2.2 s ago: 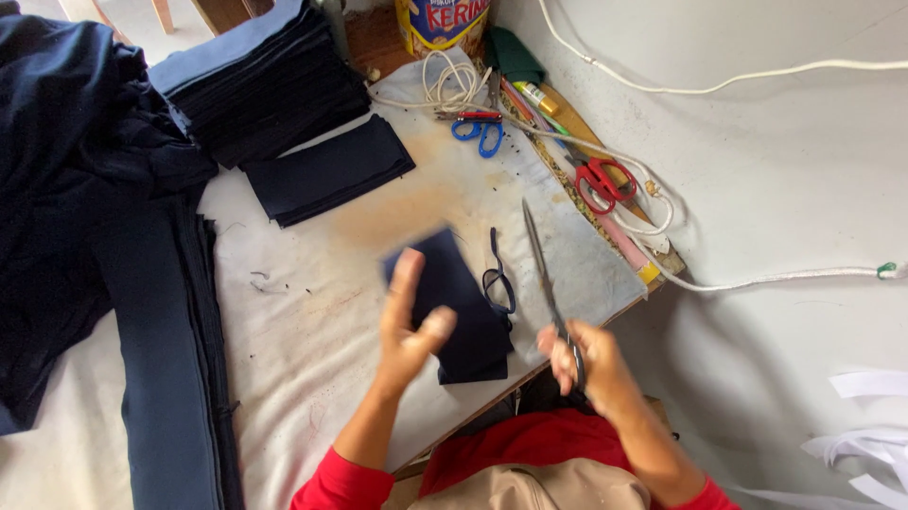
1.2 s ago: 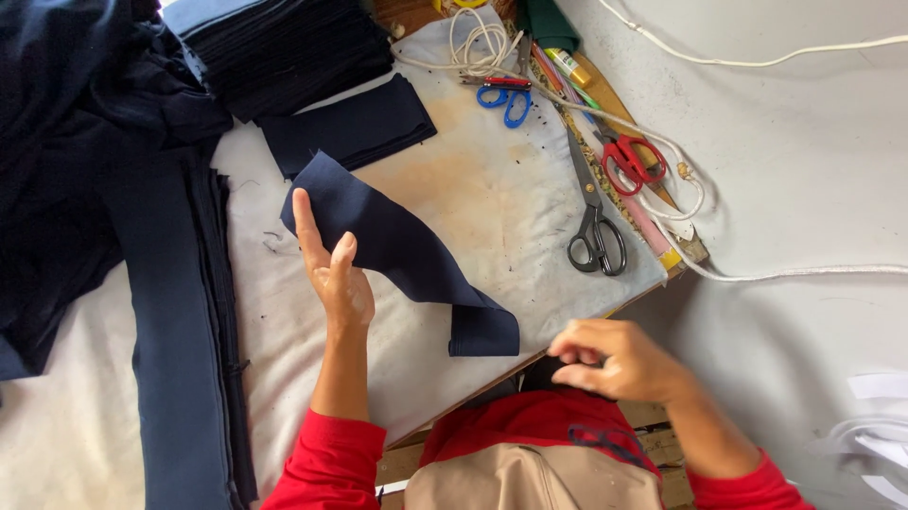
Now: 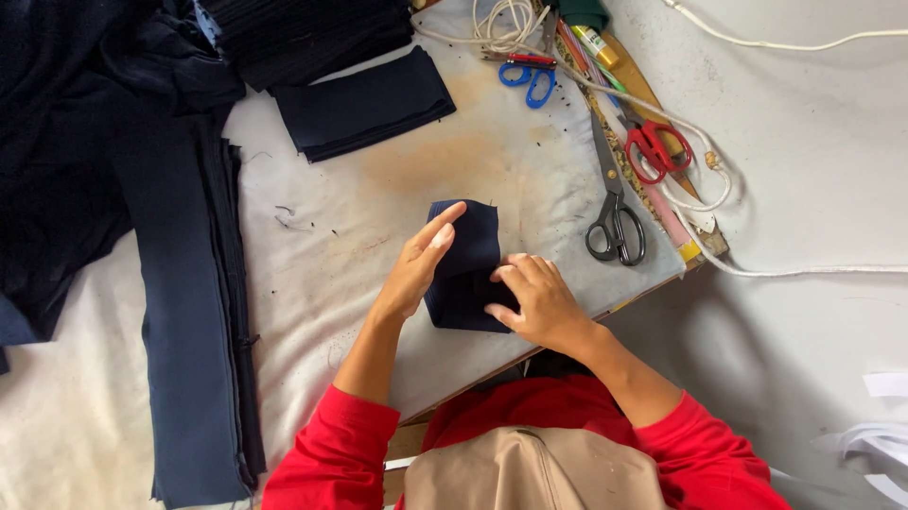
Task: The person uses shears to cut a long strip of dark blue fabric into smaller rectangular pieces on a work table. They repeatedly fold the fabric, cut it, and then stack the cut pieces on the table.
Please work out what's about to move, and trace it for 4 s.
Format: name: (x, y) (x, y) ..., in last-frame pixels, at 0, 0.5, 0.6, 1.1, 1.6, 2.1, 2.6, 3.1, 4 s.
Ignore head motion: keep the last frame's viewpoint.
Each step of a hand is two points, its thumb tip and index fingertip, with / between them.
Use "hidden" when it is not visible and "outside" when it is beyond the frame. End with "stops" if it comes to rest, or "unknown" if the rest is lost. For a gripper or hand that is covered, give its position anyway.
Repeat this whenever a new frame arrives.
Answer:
dark blue fabric strip: (465, 269) (470, 285) (478, 276) (479, 281) (479, 286) (477, 285) (479, 288) (478, 292) (463, 239)
left hand: (450, 229)/(462, 201) (448, 238)/(426, 187) (457, 241)/(462, 210) (475, 258)/(493, 225) (478, 266)/(498, 229) (472, 254)/(492, 240) (475, 260)/(487, 248) (485, 270)/(489, 258) (392, 217)/(381, 193)
right hand: (486, 308)/(495, 277) (513, 322)/(500, 320) (500, 273)/(494, 272) (495, 238)/(497, 243) (498, 241)/(499, 249) (520, 250)/(524, 253) (517, 259)/(520, 256) (514, 274)/(513, 262) (531, 247)/(539, 227)

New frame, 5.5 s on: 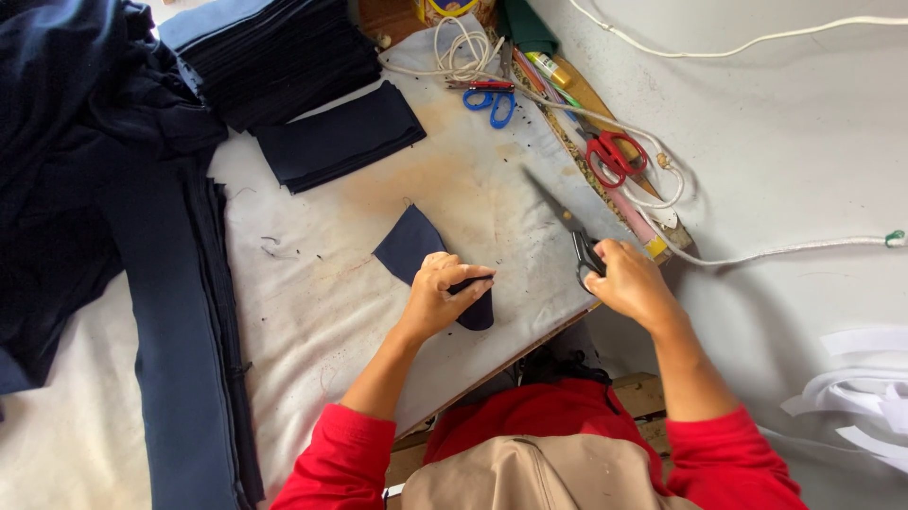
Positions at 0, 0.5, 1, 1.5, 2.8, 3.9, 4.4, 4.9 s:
large black shears: (573, 229) (562, 298) (535, 308) (536, 310) hidden (589, 203) stops
dark blue fabric strip: (423, 255) (422, 255) (422, 254) (423, 253) (376, 133) (333, 144) stops
left hand: (488, 287)/(490, 275) (490, 290)/(491, 276) (485, 293)/(488, 282) (490, 291)/(490, 281) (425, 234)/(404, 211) (414, 227)/(405, 203) (233, 384)/(172, 390) (184, 438)/(159, 434)
right hand: (591, 278)/(599, 258) (555, 341)/(572, 324) (534, 362)/(566, 327) (535, 360)/(566, 345) (398, 83)/(400, 87) (282, 449)/(239, 457) (449, 292)/(439, 283) (447, 292)/(437, 288)

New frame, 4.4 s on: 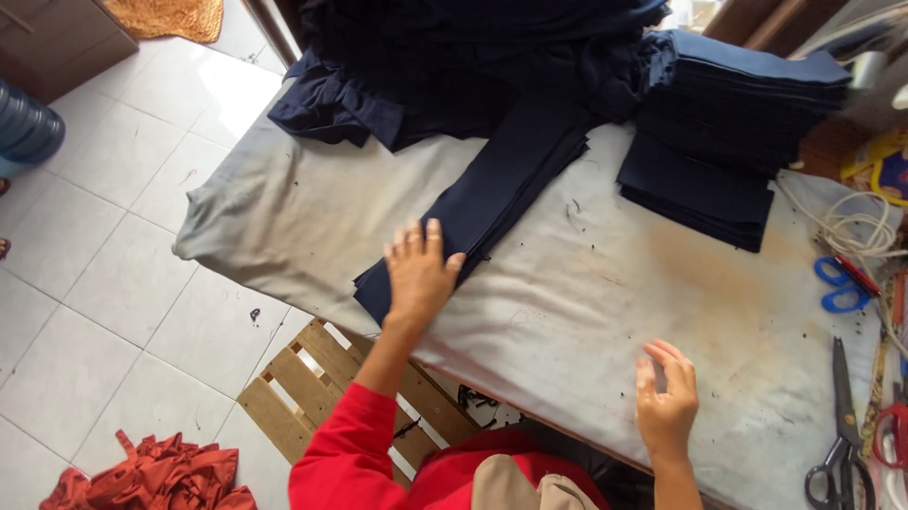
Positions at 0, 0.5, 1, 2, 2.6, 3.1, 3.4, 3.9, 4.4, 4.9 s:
large black shears: (844, 439) (844, 439) (844, 439) (844, 439) (823, 429) (718, 489) outside (692, 495) (680, 493) (702, 504)
dark blue fabric strip: (475, 205) (477, 209) (488, 209) (729, 320) (722, 302) (750, 314) (760, 314) (751, 311) (756, 313) (766, 318)
left hand: (460, 255)/(431, 221) (405, 251)/(399, 234) (425, 243)/(410, 249) (774, 312)/(773, 288) (643, 377)/(625, 350) (676, 395)/(687, 373) (692, 410)/(694, 378) (683, 411)/(692, 376) (683, 412)/(694, 376) (699, 401)/(710, 381)
right hand: (646, 364)/(644, 351) (646, 363)/(640, 352) (642, 358)/(638, 353) (674, 405)/(672, 398) (790, 474)/(829, 473) outside/(675, 507) outside outside outside outside

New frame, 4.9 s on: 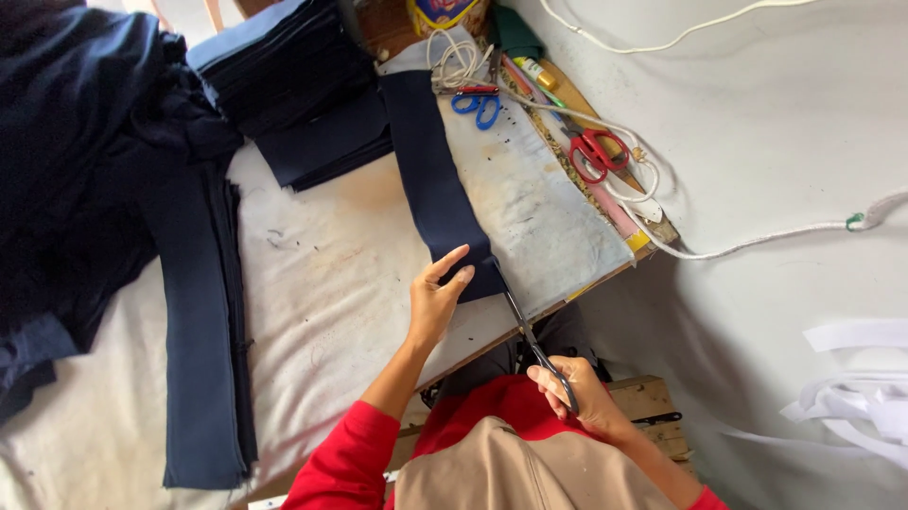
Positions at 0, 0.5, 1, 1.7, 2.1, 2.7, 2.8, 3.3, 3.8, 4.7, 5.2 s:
large black shears: (526, 331) (518, 326) (508, 319) (509, 324) (507, 316) (504, 301) (505, 302) (497, 300) (501, 304) (498, 295) (495, 294)
dark blue fabric strip: (431, 184) (430, 178) (431, 181) (430, 181) (433, 182) (435, 183) (436, 183) (439, 193) (441, 193) (445, 205) (447, 208)
left hand: (469, 270)/(467, 248) (470, 272)/(460, 236) (470, 279)/(459, 240) (472, 278)/(461, 240) (476, 285)/(459, 237) (476, 285)/(459, 238) (476, 284)/(460, 237) (469, 282)/(455, 235) (471, 282)/(457, 235) (472, 284)/(456, 234) (457, 267)/(460, 247)
right hand: (528, 371)/(564, 391) (519, 375)/(528, 389) (514, 362)/(523, 380) (507, 362)/(526, 384) (508, 342)/(516, 367) (502, 337)/(522, 364) (504, 340)/(521, 365) (501, 328)/(509, 356) (499, 335)/(525, 358) (496, 318)/(511, 349) (495, 331)/(516, 354)

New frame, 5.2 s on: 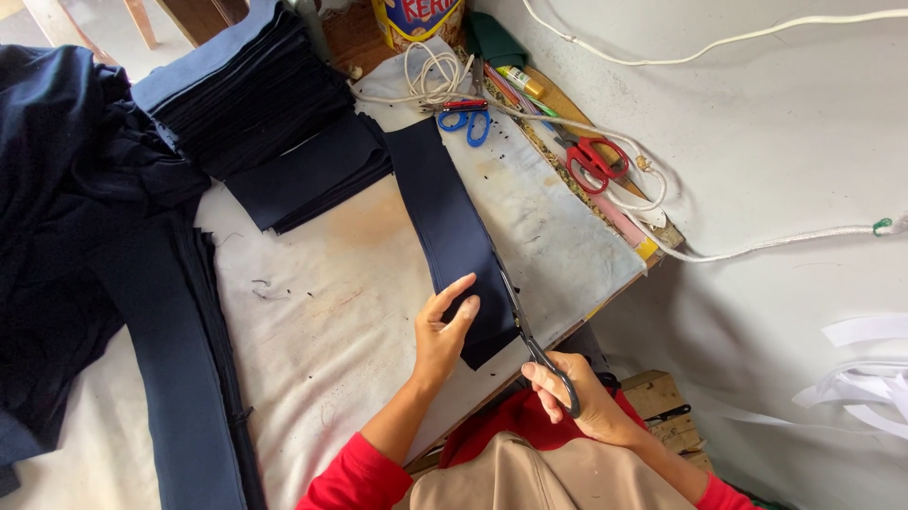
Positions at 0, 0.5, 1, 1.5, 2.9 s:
dark blue fabric strip: (454, 238) (457, 244) (458, 244) (458, 254) (468, 260)
left hand: (473, 301)/(472, 278) (485, 315)/(461, 264) (471, 299)/(466, 269) (481, 314)/(458, 261) (488, 318)/(465, 263)

